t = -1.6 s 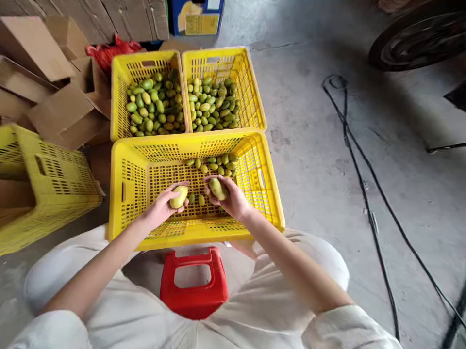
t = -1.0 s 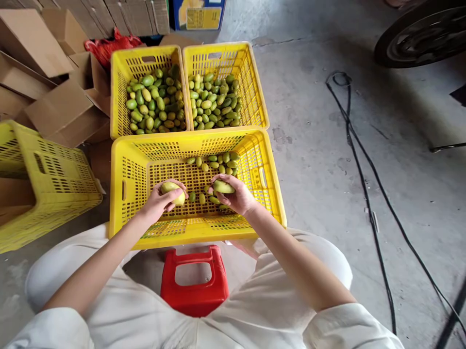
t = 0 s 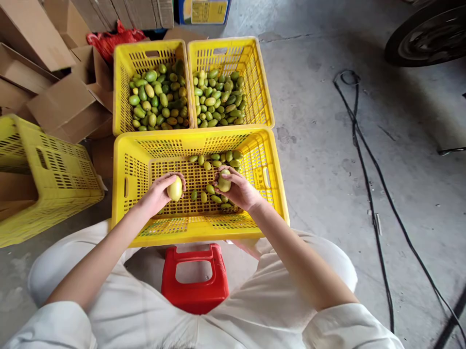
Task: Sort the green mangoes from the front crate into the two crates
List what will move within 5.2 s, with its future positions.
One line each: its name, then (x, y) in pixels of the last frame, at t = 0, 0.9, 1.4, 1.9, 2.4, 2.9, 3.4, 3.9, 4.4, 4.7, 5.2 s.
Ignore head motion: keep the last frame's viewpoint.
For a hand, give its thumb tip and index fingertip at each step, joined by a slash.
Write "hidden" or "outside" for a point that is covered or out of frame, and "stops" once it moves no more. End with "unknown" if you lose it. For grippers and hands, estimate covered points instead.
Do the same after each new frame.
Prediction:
yellow-green mango: (224, 180) (232, 187) (226, 183) (225, 175) (232, 178) (235, 185) (230, 185) (221, 173) (229, 183) (221, 181) (223, 176)
left hand: (178, 177)/(181, 178) (179, 181)/(173, 186) (180, 179)/(184, 176) (175, 182)/(180, 176) (181, 183)/(180, 182) (179, 183)/(176, 180) (182, 182)/(180, 180) (177, 180)/(183, 175) (177, 175)/(177, 181) (181, 186)/(185, 178) (186, 186)/(187, 185)
right hand: (221, 176)/(221, 170) (223, 166)/(229, 179) (225, 168)/(224, 170) (231, 165)/(220, 162) (230, 163)/(228, 170) (231, 165)/(234, 176) (226, 171)/(229, 171) (225, 169)/(222, 163) (231, 161)/(221, 173) (220, 182)/(214, 168) (221, 179)/(220, 166)

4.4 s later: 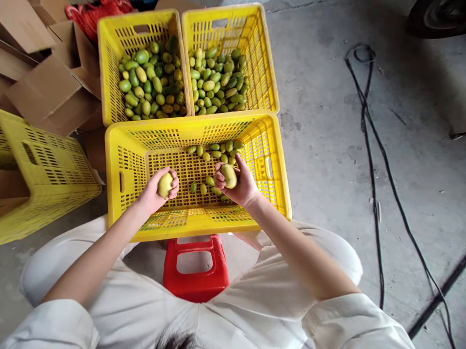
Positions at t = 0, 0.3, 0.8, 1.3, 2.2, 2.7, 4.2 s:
pale yellow mango: (165, 183) (177, 182) (177, 188) (169, 182) (167, 174) (147, 168) (170, 176)
left hand: (172, 169)/(173, 176) (178, 181)/(182, 172) (182, 181)/(184, 179) (175, 169)/(172, 172) (168, 166)/(169, 163) (140, 151)/(150, 158) (169, 171)/(174, 165)
right hand: (231, 152)/(220, 166) (219, 175)/(212, 161) (220, 172)/(219, 158) (223, 158)/(214, 164) (218, 172)/(226, 167) (227, 153)/(220, 165) (220, 170)/(217, 164)

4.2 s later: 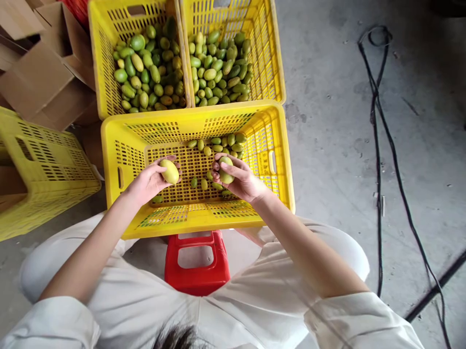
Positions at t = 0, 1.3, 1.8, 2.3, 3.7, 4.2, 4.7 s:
pale yellow mango: (169, 172) (176, 175) (174, 186) (175, 198) hidden hidden hidden
yellow-green mango: (226, 170) (221, 164) (220, 180) (214, 185) hidden hidden hidden
light green mango: (157, 199) (157, 199) (157, 199) (157, 199) (157, 199) (169, 192) (178, 188)
left hand: (167, 167)/(173, 160) (173, 167)/(179, 167) (179, 172)/(180, 180) (175, 187)/(179, 191) (159, 185)/(157, 181) (168, 204)/(166, 200) (179, 192)/(177, 191)
right hand: (221, 166)/(218, 159) (224, 157)/(220, 151) (212, 163)/(215, 178) (217, 170)/(209, 169) (216, 202)/(216, 193) (225, 195)/(225, 180) (198, 188)/(189, 183)

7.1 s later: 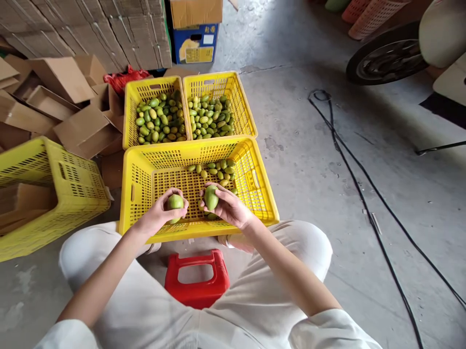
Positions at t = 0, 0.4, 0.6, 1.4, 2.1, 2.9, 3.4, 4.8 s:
light green mango: (175, 205) (166, 226) (165, 221) (158, 214) (160, 215) (175, 230) (173, 224) (174, 225)
dark green mango: (211, 198) (240, 216) (227, 213) (234, 206) (241, 207) (238, 215) (236, 215) (234, 210)
left hand: (186, 208)/(181, 198) (160, 215)/(167, 212) (166, 223)/(168, 210) (160, 208)/(160, 203) (170, 214)/(167, 207) (180, 217)/(181, 220) (183, 219)/(182, 218) (173, 210)/(181, 216)
right hand: (215, 192)/(209, 186) (237, 199)/(230, 205) (233, 214)/(225, 198) (235, 208)/(226, 191) (237, 204)/(232, 192) (232, 201)/(232, 203) (231, 204)/(226, 196) (235, 197)/(231, 198)

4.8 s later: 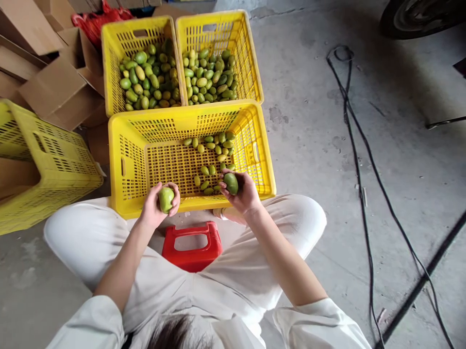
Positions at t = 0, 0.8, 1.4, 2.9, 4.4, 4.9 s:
light green mango: (166, 199) (169, 187) (153, 187) (172, 196) (174, 199) (170, 194)
dark green mango: (231, 183) (228, 178) (231, 174) (240, 176) (223, 193) (220, 174)
left hand: (164, 184)/(174, 190) (160, 181)/(165, 176) (149, 174)/(155, 178) (176, 193)/(173, 185) (180, 192)/(181, 190) (177, 193)/(174, 186)
right hand: (233, 169)/(229, 171) (235, 171)/(230, 161) (237, 167)/(231, 161) (234, 172)/(235, 165) (216, 182)/(218, 181) (222, 176)/(221, 168)

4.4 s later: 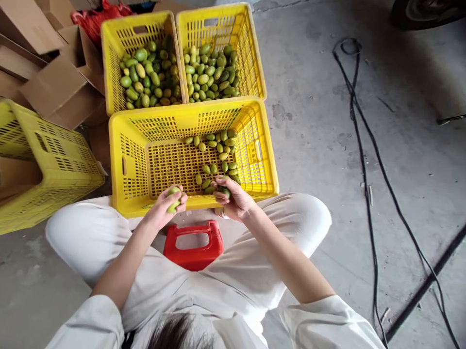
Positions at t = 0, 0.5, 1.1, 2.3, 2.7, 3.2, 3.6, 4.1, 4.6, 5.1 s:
light green mango: (173, 199) (169, 193) (160, 183) (167, 198) (159, 203) (159, 190) (166, 201) (167, 192) (165, 185) (156, 178)
dark green mango: (223, 192) (220, 173) (221, 177) (218, 193) (224, 183) (224, 175) (227, 188) (223, 189) (223, 181) (228, 172)
left hand: (180, 192)/(181, 189) (177, 192)/(173, 185) (160, 180)/(159, 176) (168, 184)/(175, 188) (166, 188)/(163, 188) (158, 177)/(162, 176) (172, 183)/(175, 191) (175, 191)/(172, 184) (167, 182)/(167, 175) (148, 170)/(151, 171)
right hand: (216, 181)/(218, 180) (222, 175)/(221, 167) (223, 175)/(222, 164) (216, 175)/(210, 185) (220, 176)/(215, 172) (227, 170)/(227, 163) (225, 167)/(223, 180) (210, 186)/(218, 182) (224, 180)/(220, 169) (234, 165)/(230, 161)

